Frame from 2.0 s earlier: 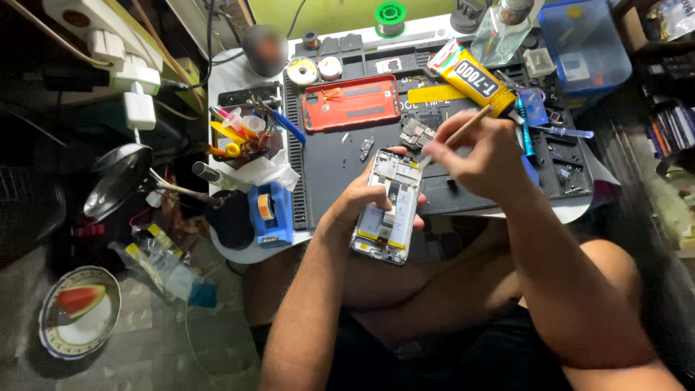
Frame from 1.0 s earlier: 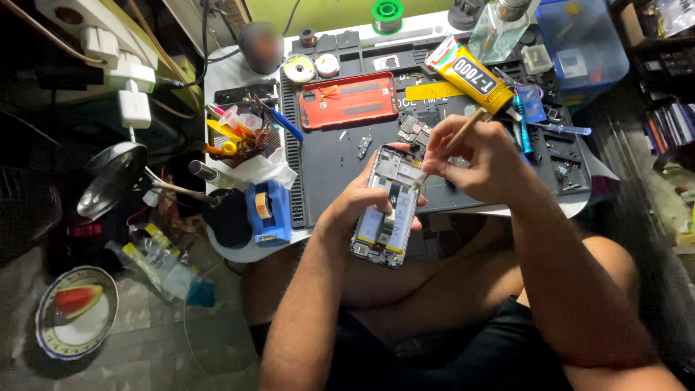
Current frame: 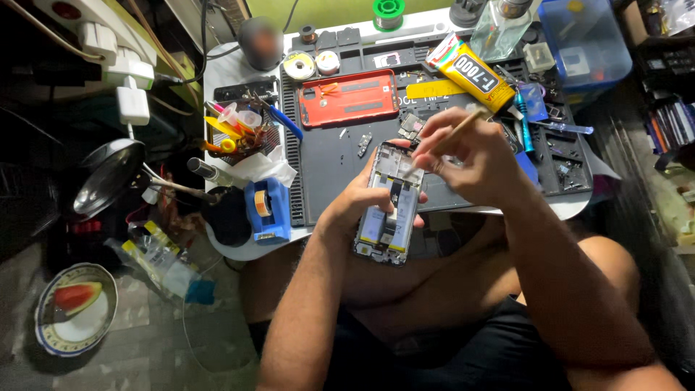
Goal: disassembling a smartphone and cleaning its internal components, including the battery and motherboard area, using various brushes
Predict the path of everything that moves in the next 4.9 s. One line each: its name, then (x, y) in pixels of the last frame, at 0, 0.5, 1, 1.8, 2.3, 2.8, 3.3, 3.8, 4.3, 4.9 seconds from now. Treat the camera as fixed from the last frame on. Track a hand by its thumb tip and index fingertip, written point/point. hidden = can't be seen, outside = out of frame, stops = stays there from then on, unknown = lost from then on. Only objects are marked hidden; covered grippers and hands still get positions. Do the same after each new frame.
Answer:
small wooden-handled brush: (444, 141) (458, 128) (448, 129) (451, 139) (491, 132) (471, 143) (483, 135) (485, 138) (475, 144) (476, 145)
left hand: (394, 207)/(410, 140) (395, 211)/(411, 142) (392, 211)/(411, 147) (392, 208)/(409, 143) (394, 210)/(420, 147) (397, 214)/(416, 194) (398, 216)/(419, 198) (398, 215)/(417, 198) stops
right hand: (414, 160)/(420, 139) (440, 138)/(449, 127) (421, 126)/(433, 126) (414, 141)/(422, 142) (436, 125)/(447, 133) (421, 138)/(435, 143) (429, 134)/(442, 142) (424, 138)/(434, 146) (420, 141)/(430, 146) (430, 142)/(440, 149)

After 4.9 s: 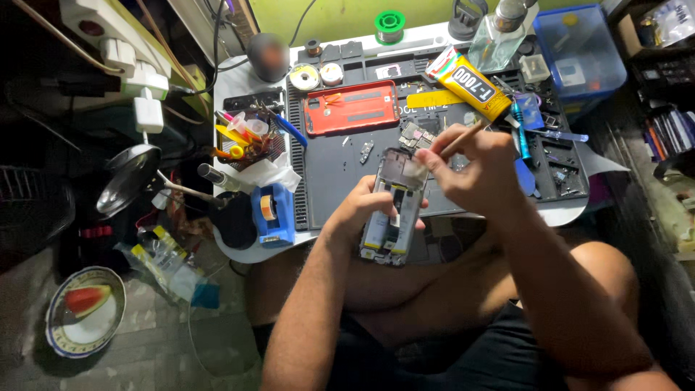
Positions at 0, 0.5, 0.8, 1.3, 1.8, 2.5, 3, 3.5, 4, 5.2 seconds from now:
small wooden-handled brush: (451, 148) (483, 112) (438, 134) (515, 94) (462, 189) stops
yellow-green toothbrush: (470, 119) (470, 119) (470, 119) (470, 119) (477, 125) (459, 142) (420, 155) (435, 142) (447, 152) (432, 147)
left hand: (396, 215)/(410, 201) (395, 220)/(417, 203) (392, 223)/(416, 207) (391, 209)/(415, 189) (389, 172)/(415, 167) (390, 211)/(393, 140) (397, 215)/(405, 160) (396, 220)/(402, 146) (393, 218)/(400, 146) (396, 220)/(402, 153)
right hand: (425, 149)/(435, 156) (460, 115)/(451, 130) (421, 155)/(407, 149) (500, 110)/(485, 111) (470, 139)/(471, 132) (453, 158)/(441, 149) (414, 149)/(407, 135) (423, 138)/(423, 136) (435, 140)/(431, 144) (423, 139)/(419, 141)

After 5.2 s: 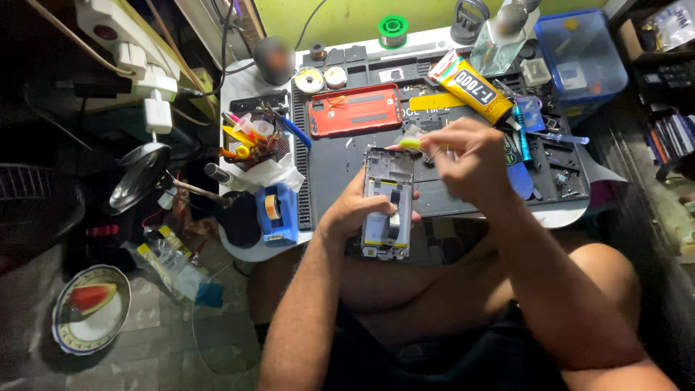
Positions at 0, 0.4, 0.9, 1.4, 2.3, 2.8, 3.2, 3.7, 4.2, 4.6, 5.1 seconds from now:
yellow-green toothbrush: (432, 146) (411, 164) (413, 158) (437, 136) (449, 150) (440, 149) (438, 146) (422, 163) (449, 150) (433, 171) (434, 176)
left hand: (398, 218)/(404, 152) (400, 224)/(407, 154) (404, 224)/(411, 166) (400, 224)/(410, 157) (399, 222)/(406, 150) (393, 214)/(402, 146) (395, 214)/(404, 147) (398, 217)/(406, 147) (380, 190)/(398, 147) (383, 201)/(399, 149) (368, 170)/(390, 146)
right hand: (424, 138)/(421, 141) (402, 165)/(399, 164) (406, 159)/(404, 159) (428, 132)/(427, 133) (442, 146)/(440, 143) (433, 141)/(429, 142) (431, 140)/(429, 141) (412, 159)/(408, 156) (442, 146)/(436, 143) (426, 173)/(423, 174) (425, 173)/(424, 178)

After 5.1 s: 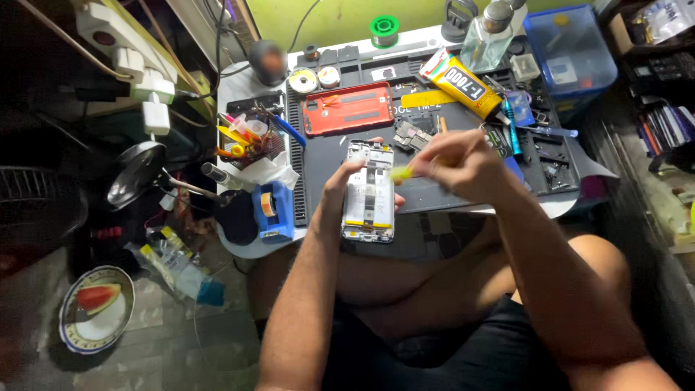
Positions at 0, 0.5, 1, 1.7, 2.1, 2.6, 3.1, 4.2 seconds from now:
yellow-green toothbrush: (421, 168) (409, 189) (399, 207) (406, 171) (406, 200) (397, 165) (412, 148) (468, 111)
left hand: (359, 164)/(382, 141) (348, 150)/(385, 145) (346, 150)/(375, 136) (341, 150)/(376, 137) (333, 150)/(371, 136) (335, 162)/(380, 146) (335, 156)/(381, 139) (379, 177)/(381, 137)
right hand: (413, 166)/(413, 170) (396, 191)/(394, 192) (392, 205)/(394, 209) (401, 168)/(403, 179) (397, 201)/(399, 203) (389, 162)/(390, 170) (406, 142)/(405, 148) (461, 113)/(463, 109)

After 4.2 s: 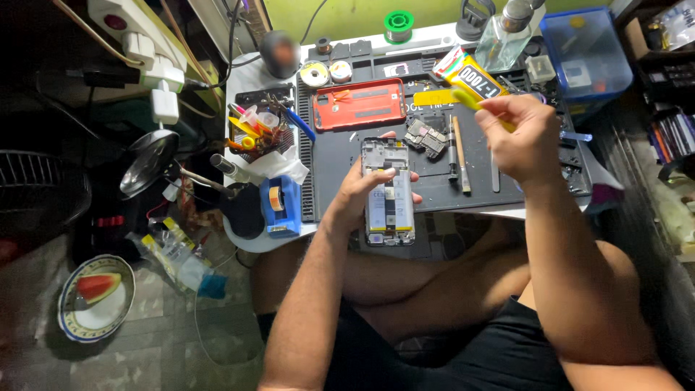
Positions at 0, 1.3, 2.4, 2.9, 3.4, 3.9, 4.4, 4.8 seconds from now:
yellow-green toothbrush: (484, 110) (452, 133) (411, 141) (416, 136) (413, 132) (417, 137) (424, 142) (420, 133)
left hand: (392, 174)/(395, 134) (392, 166)/(401, 149) (407, 169)/(401, 174) (410, 163)/(402, 167) (410, 164)/(402, 170) (408, 162)/(401, 167) stops
right hand: (477, 112)/(479, 108) (450, 125)/(451, 107) (417, 149)/(412, 142) (419, 143)/(413, 135) (421, 139)/(414, 134) (422, 145)/(418, 139) (424, 148)/(420, 141) (428, 141)/(423, 136)

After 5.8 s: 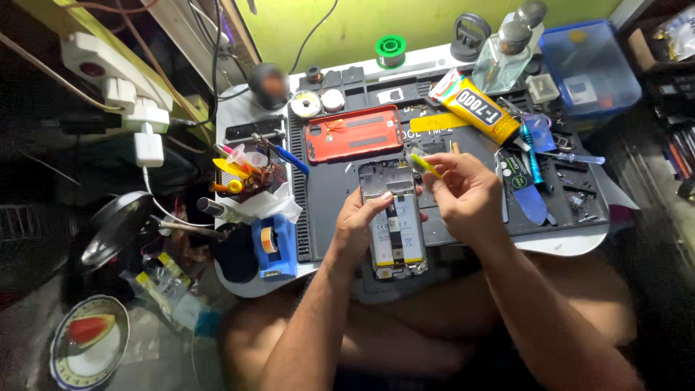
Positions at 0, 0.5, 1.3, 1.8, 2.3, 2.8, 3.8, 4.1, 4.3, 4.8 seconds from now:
opened smartphone with exposed battery: (393, 219) (389, 226) (391, 231) (393, 234) (391, 234) (385, 231) (390, 235) (388, 231) stops
yellow-green toothbrush: (430, 169) (439, 174) (403, 198) (408, 188) (451, 173) (456, 159) (431, 182) (451, 165) (457, 170) (437, 194)
left hand: (396, 192)/(405, 174) (383, 218)/(391, 160) (390, 240)/(410, 175) (390, 239)/(410, 177) (388, 234)/(404, 173) (380, 217)/(392, 171) (406, 239)/(412, 197) (394, 226)/(397, 186) (392, 224)/(395, 184) (397, 228)/(396, 189)
right hand: (426, 173)/(426, 159) (422, 171)/(423, 165) (389, 195)/(385, 193) (403, 185)/(395, 185) (433, 165)/(435, 159) (440, 166)/(442, 154) (408, 190)/(406, 187) (429, 172)/(432, 155) (435, 175)/(433, 157) (407, 204)/(403, 189)

